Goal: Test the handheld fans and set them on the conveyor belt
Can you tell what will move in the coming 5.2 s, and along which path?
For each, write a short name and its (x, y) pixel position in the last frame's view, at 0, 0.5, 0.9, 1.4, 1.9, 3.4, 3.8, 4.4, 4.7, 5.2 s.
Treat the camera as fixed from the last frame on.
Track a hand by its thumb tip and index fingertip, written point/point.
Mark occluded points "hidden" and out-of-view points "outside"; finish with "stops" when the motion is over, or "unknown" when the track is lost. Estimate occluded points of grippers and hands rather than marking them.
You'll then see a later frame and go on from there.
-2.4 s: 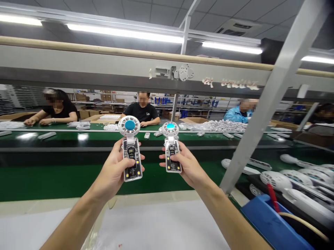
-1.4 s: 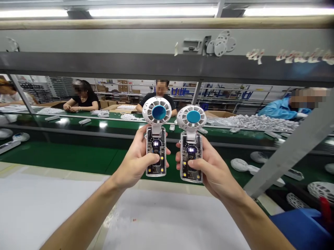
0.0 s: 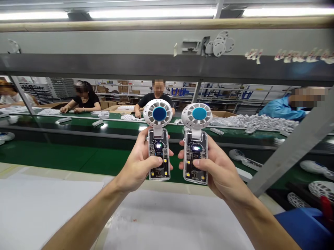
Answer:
white handheld fan: (159, 140) (132, 141) (85, 138) (139, 157) (129, 157) (96, 160) stops
white handheld fan: (196, 144) (224, 151) (259, 159) (179, 161) (71, 157) stops
white handheld fan: (243, 174) (243, 174) (243, 174) (243, 174) (190, 164) hidden hidden hidden hidden hidden
white handheld fan: (245, 159) (245, 159) (245, 159) (245, 159) (245, 159) (191, 146) (190, 144) (187, 147) (187, 147) (190, 147)
left hand: (168, 156)/(158, 131) (152, 140)/(142, 137) (121, 129)/(111, 131) (148, 152)/(143, 149) (134, 155)/(130, 150) (162, 153)/(159, 138) (164, 155)/(158, 133) (167, 158)/(163, 133) (168, 159)/(162, 132) (167, 159)/(162, 135)

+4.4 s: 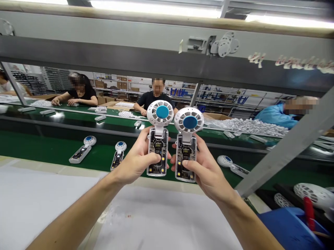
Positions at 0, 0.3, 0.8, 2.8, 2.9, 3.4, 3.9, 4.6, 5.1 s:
white handheld fan: hidden hidden hidden (104, 139) (142, 140) (136, 156) (126, 151) (65, 147) (65, 147)
white handheld fan: (187, 144) (187, 145) (190, 144) (221, 157) (217, 162) (201, 161) (198, 165) stops
white handheld fan: (233, 167) (233, 167) (233, 167) (233, 167) (233, 167) (233, 167) (171, 164) (185, 144) (177, 155)
left hand: (166, 155)/(163, 130) (167, 156)/(162, 130) (166, 156)/(161, 132) (136, 137)/(133, 134) (150, 144)/(142, 137) (144, 152)/(140, 146) (131, 152)/(130, 145) (155, 150)/(158, 136) (171, 150)/(170, 145)
right hand: (182, 157)/(185, 130) (182, 158)/(186, 130) (185, 158)/(187, 130) (210, 153)/(214, 148) (208, 158)/(212, 149) (196, 159)/(195, 152) (173, 173)/(175, 168) (180, 154)/(182, 138) (175, 170)/(177, 141)

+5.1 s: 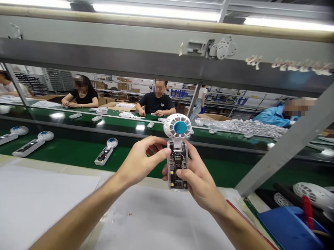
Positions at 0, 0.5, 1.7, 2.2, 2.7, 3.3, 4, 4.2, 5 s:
white handheld fan: (178, 153) (176, 154) (194, 156) hidden hidden (183, 164) (169, 162) stops
left hand: (172, 148)/(170, 144) (171, 150)/(172, 145) (161, 142)/(161, 143) (152, 138)/(155, 140) (159, 146)/(160, 149) (162, 152)/(165, 156) (153, 164)/(149, 170) stops
right hand: (176, 168)/(178, 140) (173, 174)/(177, 140) (187, 160)/(186, 146) unknown

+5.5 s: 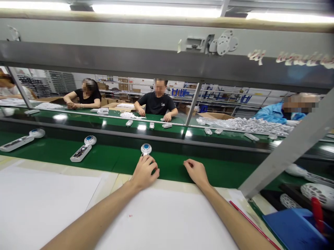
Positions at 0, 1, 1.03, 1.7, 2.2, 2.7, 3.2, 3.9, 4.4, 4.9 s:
white handheld fan: hidden hidden hidden (265, 171) (265, 171) (265, 171) (265, 171) (265, 171) (265, 171) (219, 165)
left hand: (158, 169)/(156, 171) (158, 173)/(155, 179) stops
right hand: (186, 162)/(184, 167) (185, 162)/(184, 168) (185, 162)/(184, 168) (185, 162)/(184, 168) (185, 162)/(184, 167) (184, 162)/(184, 168) (184, 162)/(184, 168) (185, 162)/(184, 167) (195, 157)/(194, 157) (223, 169)/(226, 163)

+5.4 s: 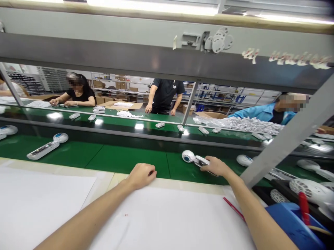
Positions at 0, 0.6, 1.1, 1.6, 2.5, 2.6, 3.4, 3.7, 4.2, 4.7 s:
white handheld fan: (199, 161) (197, 139) (190, 136) hidden hidden hidden (131, 164) (135, 157) (82, 140) (131, 137)
left hand: (155, 172)/(150, 178) (154, 172)/(150, 177) (155, 172)/(150, 177) (161, 153)/(160, 148) (155, 137)/(152, 155) (153, 135)/(152, 154) (164, 148)/(158, 137) (172, 168)/(175, 162) (115, 122)/(114, 128) (144, 138)/(135, 136)
right hand: (203, 168)/(205, 163) (199, 145)/(195, 141) (187, 149)/(188, 133) (174, 162)/(177, 137) unknown

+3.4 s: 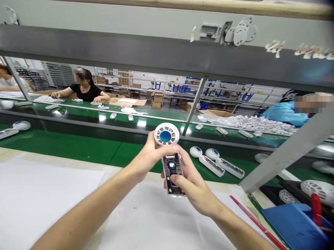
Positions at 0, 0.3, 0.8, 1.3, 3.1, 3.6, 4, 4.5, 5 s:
white handheld fan: (171, 160) (166, 155) (98, 135) (135, 133) hidden hidden hidden (104, 142) (104, 142)
white handheld fan: (225, 163) (225, 163) (225, 163) (208, 158) hidden hidden hidden hidden hidden
white handheld fan: (207, 161) (207, 161) (207, 161) (207, 161) hidden hidden hidden (168, 134) (167, 137)
left hand: (177, 145)/(168, 134) (186, 165)/(187, 159) (129, 117)/(128, 124) (156, 134)/(147, 132) unknown
right hand: (171, 173)/(172, 143) (169, 179)/(171, 144) (202, 145)/(199, 138) (205, 169)/(206, 165) (218, 144)/(212, 129) (208, 152)/(203, 133) (204, 155)/(203, 136) (199, 159)/(200, 131) (200, 159)/(198, 133)

